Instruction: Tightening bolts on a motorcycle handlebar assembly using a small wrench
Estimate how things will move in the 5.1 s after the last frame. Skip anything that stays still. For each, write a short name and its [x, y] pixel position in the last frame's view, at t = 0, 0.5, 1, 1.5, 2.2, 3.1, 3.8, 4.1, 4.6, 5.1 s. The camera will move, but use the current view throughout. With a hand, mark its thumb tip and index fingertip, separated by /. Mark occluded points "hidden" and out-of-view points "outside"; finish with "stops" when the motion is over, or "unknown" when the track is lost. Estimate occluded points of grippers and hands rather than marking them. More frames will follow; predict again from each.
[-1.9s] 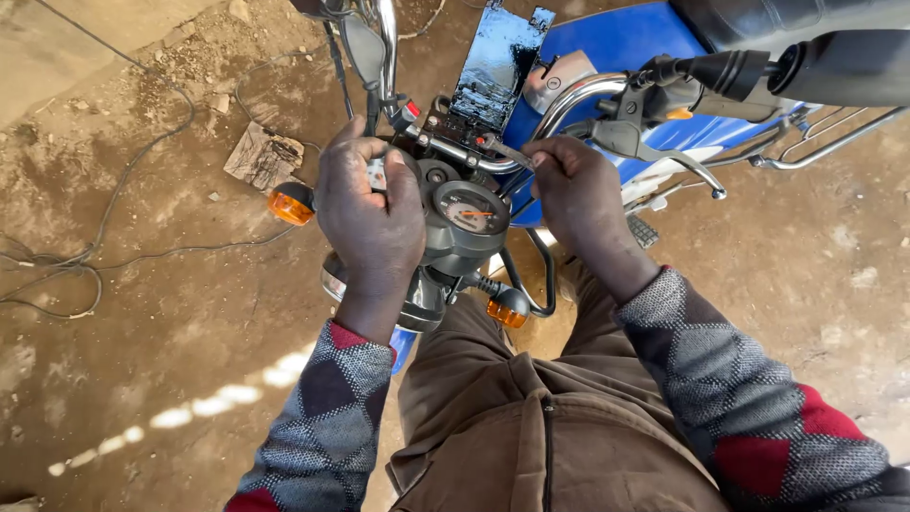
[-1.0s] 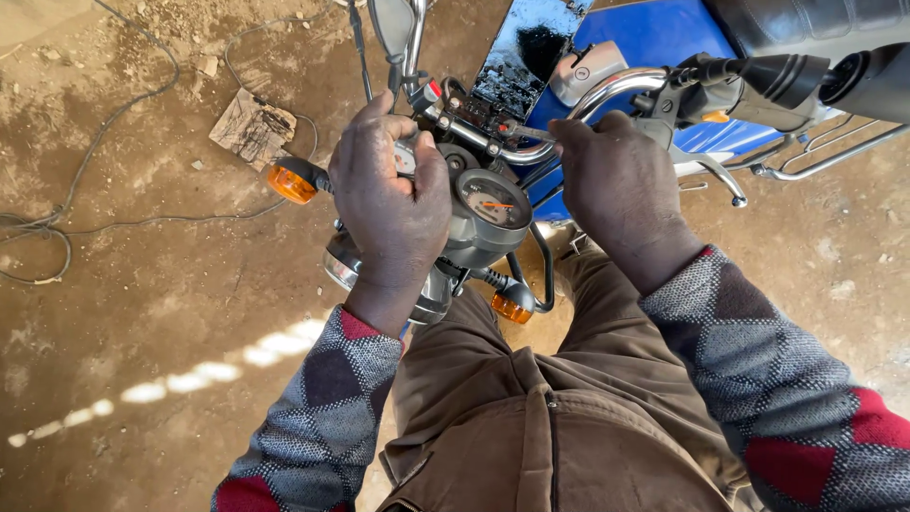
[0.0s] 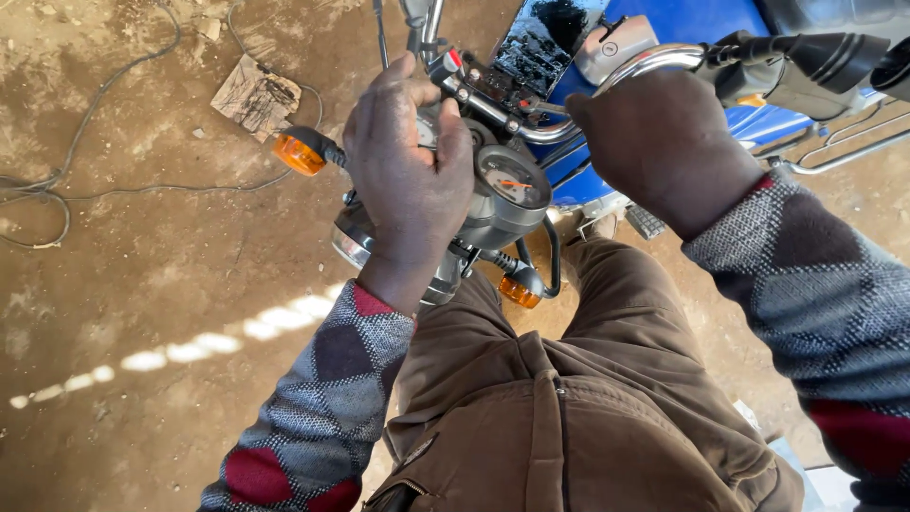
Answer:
small silver wrench: [556, 110] [504, 127] [554, 149] [551, 143] [547, 140] [526, 122] [527, 119] [528, 118] [599, 127] [524, 99]
right hand: [575, 110]/[603, 124] [529, 167]/[539, 181] [577, 156]/[564, 159] [574, 148]/[566, 150] [556, 165]/[571, 149] [519, 157]/[539, 142] [485, 141]/[517, 125] [526, 143]/[544, 137] [607, 160]/[603, 135] [558, 117]/[544, 111]

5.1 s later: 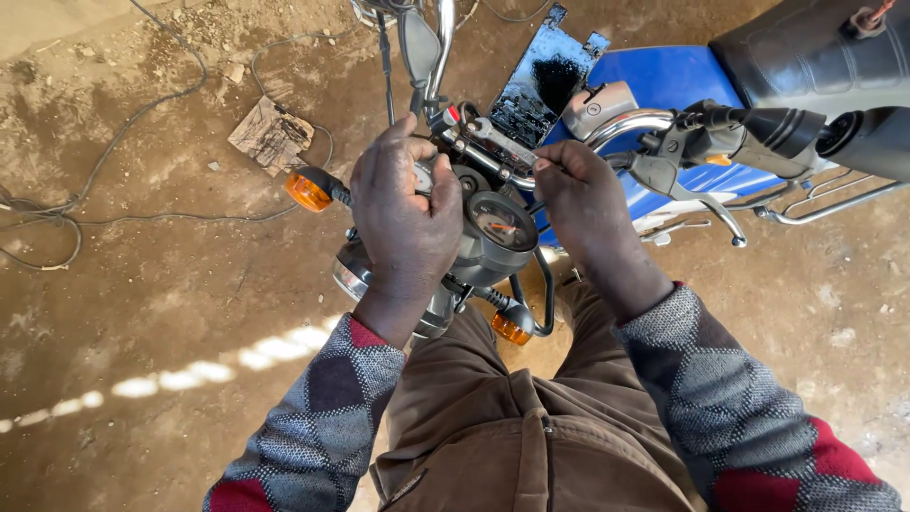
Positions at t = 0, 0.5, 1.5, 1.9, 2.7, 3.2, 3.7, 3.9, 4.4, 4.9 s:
small silver wrench: [513, 148] [509, 142] [498, 148] [494, 147] [492, 148] [485, 148] [555, 191] [544, 183] [533, 181] [529, 177]
right hand: [543, 165]/[531, 159] [534, 148]/[522, 139] [510, 161]/[514, 158] [508, 160]/[513, 155] [507, 159]/[509, 155] [496, 164]/[504, 166] [569, 205]/[570, 200] [556, 202]/[558, 195] [545, 200]/[550, 193] [536, 202]/[545, 190]

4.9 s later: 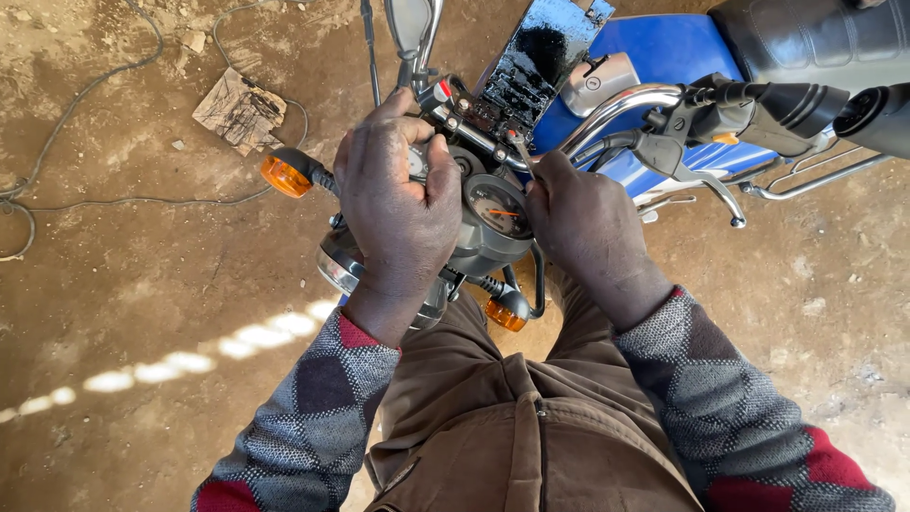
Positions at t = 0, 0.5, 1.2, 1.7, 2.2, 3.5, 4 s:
small silver wrench: [528, 159] [527, 158] [524, 163] [515, 153] [504, 140] [552, 160] [538, 166]
left hand: [434, 142]/[427, 136] [435, 144]/[428, 136] [439, 142]/[428, 133] [427, 144]/[417, 136] [392, 154]/[370, 121] [446, 237]/[359, 161] [447, 240]/[363, 163]
right hand: [536, 186]/[545, 173] [533, 182]/[537, 169] [522, 190]/[532, 178] [468, 181]/[482, 202] [529, 166]/[524, 186] [571, 180]/[564, 159] [542, 186]/[540, 164]

